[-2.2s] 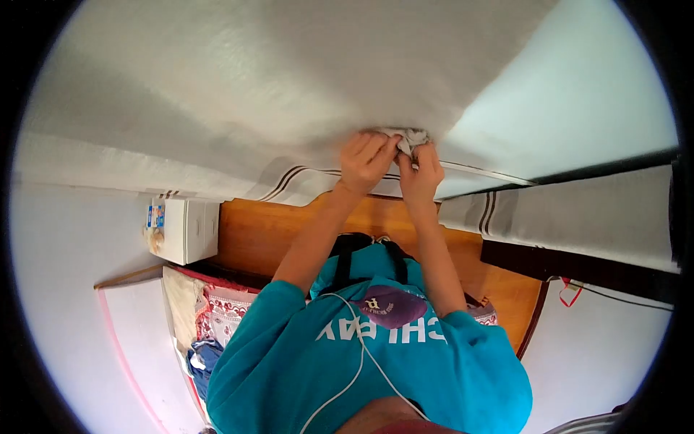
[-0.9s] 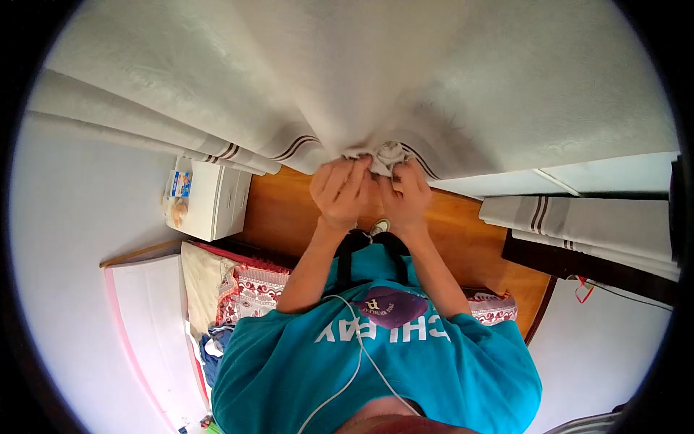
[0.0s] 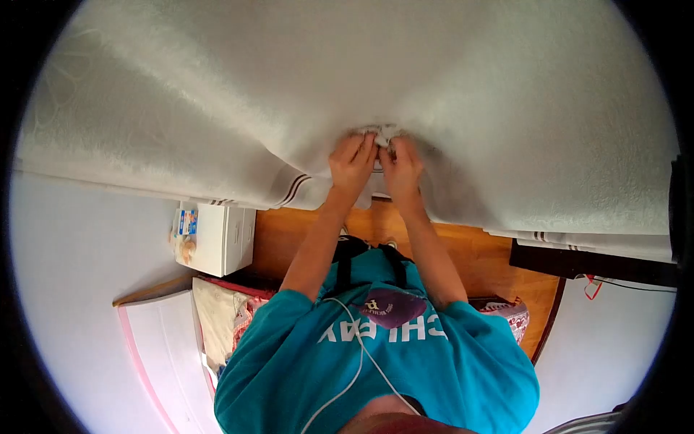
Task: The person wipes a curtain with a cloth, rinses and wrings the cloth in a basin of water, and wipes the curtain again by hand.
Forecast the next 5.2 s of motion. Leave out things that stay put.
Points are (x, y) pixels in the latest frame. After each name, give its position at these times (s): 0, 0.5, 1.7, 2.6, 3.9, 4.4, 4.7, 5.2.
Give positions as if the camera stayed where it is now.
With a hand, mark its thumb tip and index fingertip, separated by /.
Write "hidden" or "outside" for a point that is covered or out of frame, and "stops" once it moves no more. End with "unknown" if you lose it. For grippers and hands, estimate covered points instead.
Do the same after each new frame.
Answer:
crumpled light grey cloth: (381, 136) (388, 122) (328, 112) (305, 126) (294, 126) (308, 139) (276, 109) (273, 126)
left hand: (371, 144)/(371, 137) (373, 127)/(374, 118) (310, 120)/(307, 115) (292, 134)/(286, 129) (291, 137)/(286, 136) (304, 140)/(301, 148) (270, 116)/(269, 129) (269, 134)/(267, 142)
right hand: (384, 150)/(390, 144) (391, 139)/(397, 135) (329, 127)/(336, 119) (310, 142)/(312, 133) (295, 128)/(303, 133) (312, 138)/(319, 146) (280, 116)/(290, 126) (275, 133)/(282, 133)

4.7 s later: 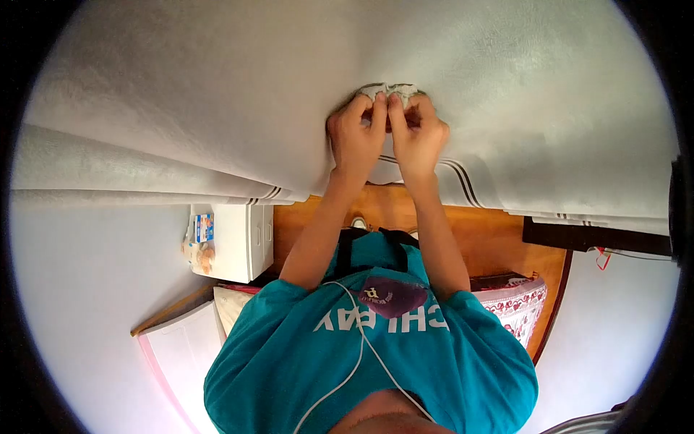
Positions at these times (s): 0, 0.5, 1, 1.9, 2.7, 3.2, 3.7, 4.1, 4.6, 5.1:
crumpled light grey cloth: (389, 93) (375, 112) (364, 122) (423, 118) (450, 135) (474, 139) (507, 127) (531, 141) (511, 150) (547, 144)
left hand: (384, 100)/(376, 115) (371, 121)/(364, 130) (361, 134)/(357, 136) (413, 127)/(409, 129) (445, 143)/(441, 145) (468, 142)/(464, 145) (504, 132)/(500, 134) (528, 149)/(524, 150) (507, 155)/(503, 156) (543, 150)/(541, 151)
right hand: (394, 101)/(405, 114) (379, 120)/(387, 121) (370, 132)/(377, 134) (424, 127)/(430, 130) (455, 143)/(461, 147) (475, 144)/(479, 148) (506, 134)/(509, 140) (532, 153)/(533, 157) (512, 156)/(512, 159) (547, 150)/(546, 154)

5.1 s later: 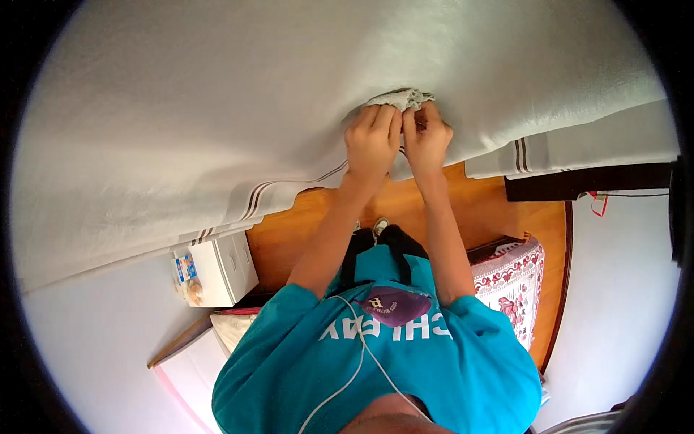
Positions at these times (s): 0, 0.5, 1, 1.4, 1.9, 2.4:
crumpled light grey cloth: (403, 101) (422, 106) (437, 112) (461, 105) (474, 99) (492, 95)
left hand: (396, 113)/(393, 115) (418, 115)/(415, 118) (435, 118)/(431, 121) (454, 113)/(452, 116) (471, 108)/(467, 113) (486, 104)/(482, 109)
right hand: (408, 108)/(413, 113) (429, 118)/(436, 119) (444, 119)/(447, 117) (463, 111)/(469, 111) (481, 106)/(485, 108) (499, 101)/(502, 103)

